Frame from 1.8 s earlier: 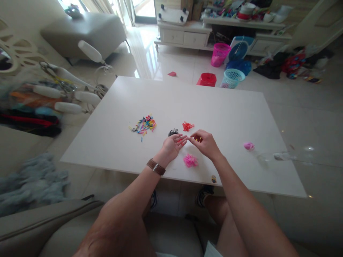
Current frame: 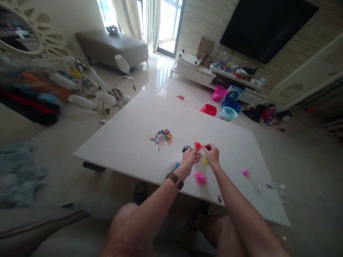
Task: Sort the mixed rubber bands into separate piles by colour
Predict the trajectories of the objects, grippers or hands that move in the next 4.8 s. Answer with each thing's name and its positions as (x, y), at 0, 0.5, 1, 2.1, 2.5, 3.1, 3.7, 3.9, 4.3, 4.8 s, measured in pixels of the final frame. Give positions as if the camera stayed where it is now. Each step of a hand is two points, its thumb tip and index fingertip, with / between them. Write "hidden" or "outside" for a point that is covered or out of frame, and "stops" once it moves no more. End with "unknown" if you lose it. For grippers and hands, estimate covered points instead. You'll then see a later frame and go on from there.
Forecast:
yellow rubber band: hidden hidden hidden (169, 137) (176, 142) (201, 155) (212, 156) (211, 157) hidden hidden
blue rubber band: hidden hidden hidden hidden hidden hidden hidden hidden (158, 147) (177, 166)
left hand: (199, 154)/(198, 152) (191, 145)/(191, 144) (172, 139)/(171, 136) (161, 136)/(158, 133) (165, 135)/(164, 134) (204, 155)/(201, 155) (160, 149)/(157, 144) (158, 150)/(157, 146) (157, 149)/(158, 149) (177, 167)/(177, 168)
right hand: (204, 147)/(204, 148) (178, 141)/(180, 140) (169, 138)/(168, 139) (168, 136)/(171, 135) (175, 138)/(178, 138) (201, 156)/(203, 156) (214, 159)/(211, 156) (213, 160)/(210, 157) (212, 159)/(210, 157) (210, 157)/(209, 157)

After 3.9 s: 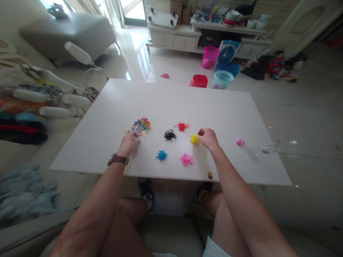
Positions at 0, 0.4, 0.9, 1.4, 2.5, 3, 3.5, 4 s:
blue rubber band: hidden (138, 139) (159, 154) hidden hidden hidden hidden hidden
pink rubber band: hidden hidden hidden hidden hidden hidden (145, 130) (175, 136)
left hand: (139, 141)/(137, 138) (137, 141)/(139, 141) (159, 155)/(159, 155) (155, 150)/(154, 152) (137, 133)/(137, 132) (137, 132)/(137, 130) (147, 130)/(145, 129) (178, 137)/(176, 136)
right hand: (200, 137)/(197, 135) (197, 137)/(196, 135) (195, 135)/(194, 135) (193, 136)/(192, 136) (192, 136)/(192, 137) (192, 136)/(191, 137) (190, 136)/(189, 137) (174, 138)/(175, 137)

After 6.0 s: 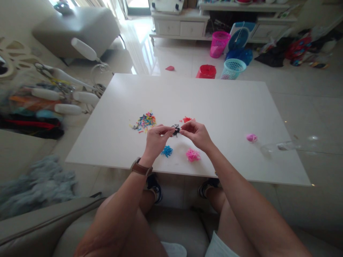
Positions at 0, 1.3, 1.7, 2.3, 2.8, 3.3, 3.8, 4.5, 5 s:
pink rubber band: (178, 131) (179, 132) (185, 132) (191, 146) (195, 150) hidden hidden hidden hidden
pink rubber band: hidden hidden hidden hidden hidden (182, 136) (183, 136) (193, 148) (197, 153)
blue rubber band: hidden hidden hidden hidden hidden (181, 135) (182, 136) (172, 139) (163, 150)
left hand: (174, 130)/(175, 130) (175, 132)/(176, 133) (173, 130)/(174, 131) (176, 129)/(174, 129) (178, 131)/(177, 131) (184, 136)/(183, 132) (185, 138)/(182, 133) (174, 140)/(172, 139) (162, 152)/(162, 149)
right hand: (179, 132)/(182, 130) (182, 133)/(181, 135) (186, 131)/(184, 133) (194, 146)/(193, 147) (199, 151)/(197, 151) (185, 136)/(186, 133) (185, 136)/(184, 136) (195, 149)/(193, 147) (200, 156)/(199, 152)

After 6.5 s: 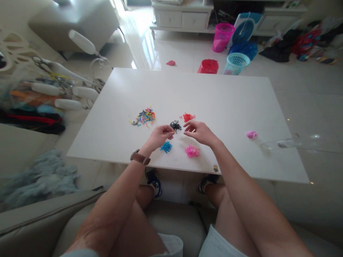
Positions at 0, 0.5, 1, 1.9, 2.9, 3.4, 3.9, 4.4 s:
yellow rubber band: (174, 133) (186, 127) (200, 130) hidden hidden hidden hidden hidden
red rubber band: hidden hidden hidden (184, 122) (193, 116) hidden hidden hidden
left hand: (175, 133)/(174, 133) (179, 128)/(176, 128) (179, 128)/(176, 128) (176, 126)/(174, 127) (148, 120)/(150, 118) (145, 119)/(146, 118) (165, 121)/(163, 120) (174, 127)/(172, 126)
right hand: (184, 133)/(184, 129) (187, 128)/(186, 126) (201, 131)/(200, 129) (186, 124)/(185, 125) (193, 116)/(193, 116) (192, 120)/(191, 120) (180, 122)/(180, 122) (178, 120)/(180, 119)

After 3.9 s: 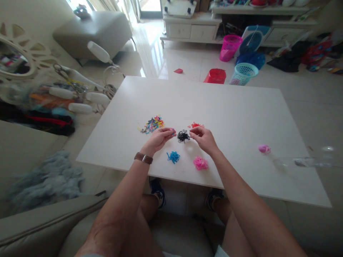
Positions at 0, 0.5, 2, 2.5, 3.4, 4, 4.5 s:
left hand: (174, 131)/(173, 130) (184, 139)/(181, 137) (187, 141)/(184, 139) (181, 151)/(181, 146) (155, 133)/(156, 132) (144, 132)/(145, 132) (143, 129)/(143, 130)
right hand: (189, 133)/(190, 133) (189, 132)/(190, 131) (186, 142)/(184, 138) (185, 143)/(187, 143) (187, 143)/(188, 144) (191, 141)/(192, 143) (192, 141)/(192, 142)

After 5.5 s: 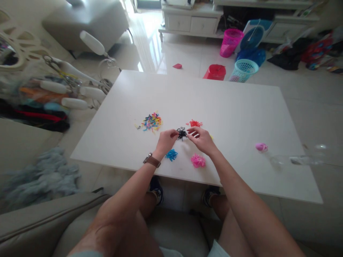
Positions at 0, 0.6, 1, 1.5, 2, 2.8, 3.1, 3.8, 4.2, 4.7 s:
red rubber band: hidden hidden hidden hidden (183, 134) (198, 123) hidden hidden hidden hidden
yellow rubber band: hidden hidden hidden hidden hidden (184, 134) (184, 135) (209, 135) hidden hidden
left hand: (178, 136)/(180, 136) (168, 129)/(169, 129) (154, 134)/(153, 131) (150, 129)/(151, 131) (184, 132)/(181, 132) (186, 134)/(184, 136) (186, 135)/(182, 134) (184, 141)/(184, 137) (180, 138)/(181, 136) (161, 133)/(162, 130)
right hand: (188, 135)/(186, 133) (191, 134)/(189, 133) (191, 135)/(189, 135) (191, 136)/(189, 137) (184, 136)/(184, 134) (198, 122)/(198, 123) (190, 122)/(191, 126) (210, 135)/(209, 133) (213, 136)/(211, 135) (209, 133)/(208, 134)

